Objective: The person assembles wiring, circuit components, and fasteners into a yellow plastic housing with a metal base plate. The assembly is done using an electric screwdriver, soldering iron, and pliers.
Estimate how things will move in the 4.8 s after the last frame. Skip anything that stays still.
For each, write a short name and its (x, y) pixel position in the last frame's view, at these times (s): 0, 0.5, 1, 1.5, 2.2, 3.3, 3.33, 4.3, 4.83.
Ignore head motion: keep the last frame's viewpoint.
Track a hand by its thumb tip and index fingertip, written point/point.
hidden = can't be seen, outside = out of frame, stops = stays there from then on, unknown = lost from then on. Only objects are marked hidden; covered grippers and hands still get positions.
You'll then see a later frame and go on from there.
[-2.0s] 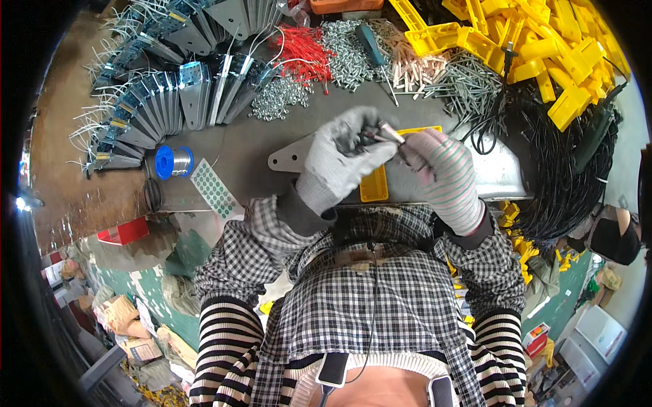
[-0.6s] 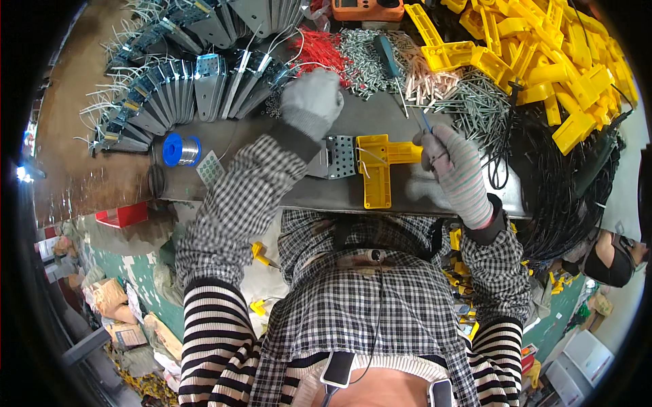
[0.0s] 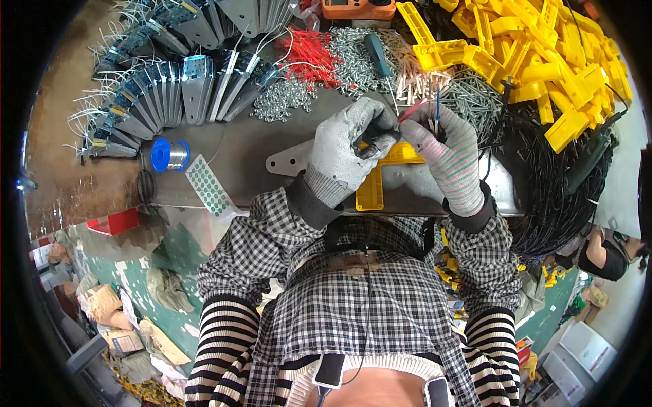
black power cord: (489, 151) (494, 139) (500, 113) (472, 160) (467, 158) (453, 159) (455, 158) (443, 155) (454, 148)
short red wire: (412, 110) (424, 120) (378, 125) (342, 131) (358, 139) (322, 140) (323, 140) (314, 142) hidden
left hand: (389, 140)/(387, 122) (399, 147)/(397, 130) (333, 93)/(336, 93) (353, 131)/(352, 120) (372, 147)/(372, 137) (338, 145)/(338, 138) (338, 145)/(339, 139) (323, 151)/(341, 146) (346, 153)/(345, 143)
right hand: (405, 128)/(405, 124) (411, 138)/(413, 130) (425, 130)/(428, 121) (391, 160)/(396, 153) (389, 142)/(389, 136) (365, 144)/(364, 136) (369, 142)/(368, 135) (348, 164)/(345, 153) (360, 150)/(363, 158)

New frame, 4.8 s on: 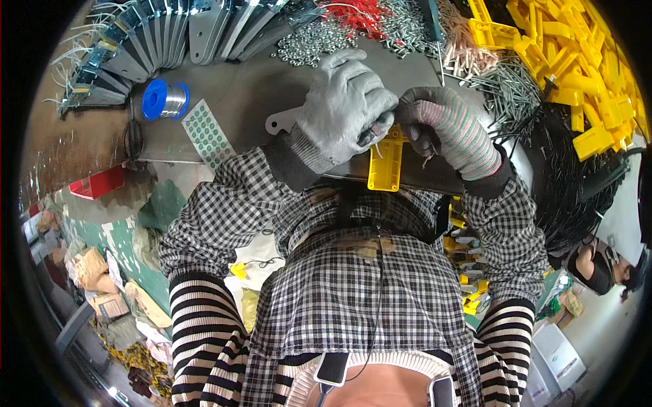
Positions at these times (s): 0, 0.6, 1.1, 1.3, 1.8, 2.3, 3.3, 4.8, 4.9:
short red wire: hidden hidden hidden (391, 101) (367, 93) hidden hidden hidden hidden
left hand: (384, 114)/(387, 102) (401, 115)/(396, 104) (402, 115)/(406, 109) (400, 109)/(405, 101) (376, 99)/(374, 92) (371, 128)/(385, 112) (344, 107)/(360, 90) (368, 129)/(370, 120) (369, 129)/(371, 124)
right hand: (403, 114)/(402, 123) (413, 121)/(423, 110) (420, 117)/(423, 108) (415, 131)/(411, 133) (404, 141)/(405, 124) (384, 150)/(392, 139) (393, 145)/(392, 133) (396, 134)/(394, 118) (393, 132)/(391, 114)

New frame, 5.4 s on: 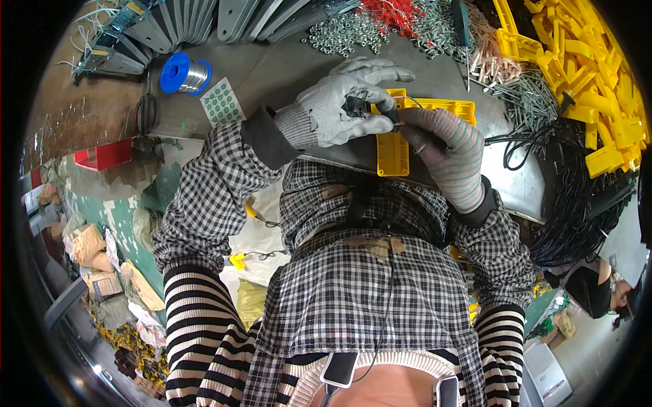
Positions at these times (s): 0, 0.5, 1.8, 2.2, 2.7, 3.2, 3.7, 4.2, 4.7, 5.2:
yellow housing with metal base plate: (390, 139) (390, 139) (390, 139) (390, 139) (390, 139) (390, 139) (402, 122) (399, 127) (398, 130) (407, 120)
black power cord: (517, 143) (516, 146) (519, 147) (524, 153) (490, 164) stops
soldering iron: hidden hidden hidden outside outside outside (532, 68) (486, 78) stops
left hand: (389, 129)/(382, 116) (401, 127)/(400, 119) (396, 114)/(413, 93) (361, 50)/(359, 30) outside outside (378, 95)/(402, 87) (386, 108)/(406, 99) (395, 112)/(405, 105) (385, 103)/(427, 79)
right hand: (406, 133)/(404, 113) (404, 136)/(406, 123) (417, 125)/(422, 110) (426, 123)/(425, 116) (482, 59)/(486, 45) outside (550, 67)/(546, 49) (520, 60)/(504, 57) stops

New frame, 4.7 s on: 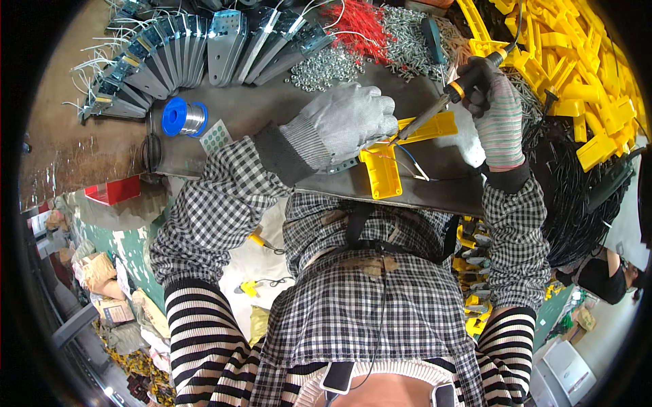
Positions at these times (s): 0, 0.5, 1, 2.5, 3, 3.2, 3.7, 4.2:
yellow housing with metal base plate: (377, 156) (378, 148) (381, 157) (375, 142) (375, 142) (388, 177) (385, 154) (380, 166)
black power cord: (471, 178) (471, 178) (471, 178) (471, 178) (510, 160) (522, 159) (513, 158) (514, 158)
soldering iron: (455, 92) (460, 90) (451, 95) outside (504, 27) stops
left hand: (375, 138)/(384, 130) (361, 133)/(396, 106) (378, 142)/(411, 109) (336, 46)/(318, 1) (405, 146)/(428, 118) (419, 157)/(428, 141) (387, 147)/(386, 128) (398, 154)/(408, 146)
right hand: (489, 66)/(473, 64) (492, 64)/(476, 63) (484, 66)/(466, 65) outside (441, 184)/(448, 163) (460, 175)/(458, 162) (421, 160)/(418, 148) (430, 175)/(422, 163)

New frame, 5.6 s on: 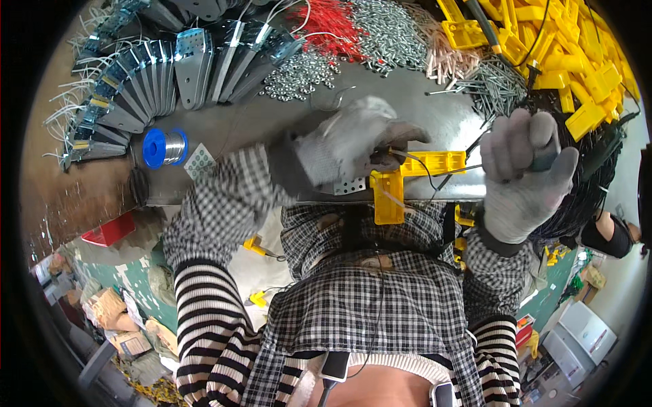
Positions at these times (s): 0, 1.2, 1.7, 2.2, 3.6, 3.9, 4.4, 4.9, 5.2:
yellow housing with metal base plate: (383, 179) (385, 170) (368, 170) (370, 159) (365, 145) (366, 148) (364, 147) (365, 146) (374, 171)
black power cord: (476, 142) (476, 142) (476, 142) (476, 142) (503, 140) (510, 129) (506, 114) (500, 124) (485, 140)
teal-handled screwdriver: (530, 160) hidden hidden hidden (418, 31) stops
left hand: (389, 163)/(422, 142) (430, 179)/(440, 137) (354, 188)/(368, 125) (348, 173)/(360, 121) (355, 163)/(363, 138) (359, 165)/(365, 134) (359, 169)/(369, 139) (366, 162)/(358, 89) (381, 181)/(388, 147)
right hand: (576, 152)/(528, 126) (419, 163)/(401, 145) (472, 264)/(444, 261) (464, 217)/(432, 223) (461, 171)/(450, 158) (445, 141)/(436, 119) (461, 136)/(445, 121) (417, 138)/(406, 128) (408, 145)/(406, 134)

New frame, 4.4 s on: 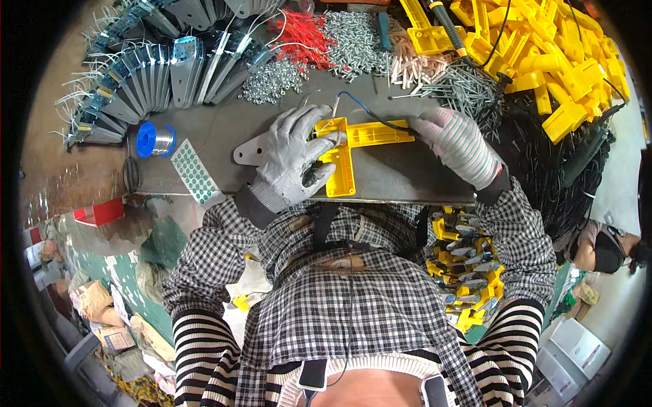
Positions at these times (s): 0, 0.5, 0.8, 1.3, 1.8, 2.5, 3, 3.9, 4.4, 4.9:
yellow housing with metal base plate: (332, 143) (329, 141) (337, 163) (328, 137) (340, 141) (346, 141) (337, 141) (337, 142) (341, 141) (305, 127)
black power cord: (479, 117) (473, 127) (458, 143) (460, 142) (469, 148) stops
yellow housing cover: hidden hidden hidden hidden hidden hidden hidden (465, 168) (408, 161) (368, 150)
left hand: (329, 165)/(338, 138) (334, 157)/(324, 90) (345, 174)/(353, 143) (338, 210)/(333, 173) (344, 199)/(350, 172) (351, 206)/(359, 175) (337, 196)/(347, 173) (348, 208)/(344, 173) (347, 209)/(346, 178) (355, 180)/(374, 164)
right hand: (429, 137)/(413, 123) (385, 137)/(374, 129) (375, 144)/(373, 133) (350, 143)/(341, 133) outside/(476, 5) (599, 81)/(594, 69) (571, 28)/(558, 13) (426, 158)/(426, 140) (403, 159)/(399, 126) (385, 121)/(385, 101)

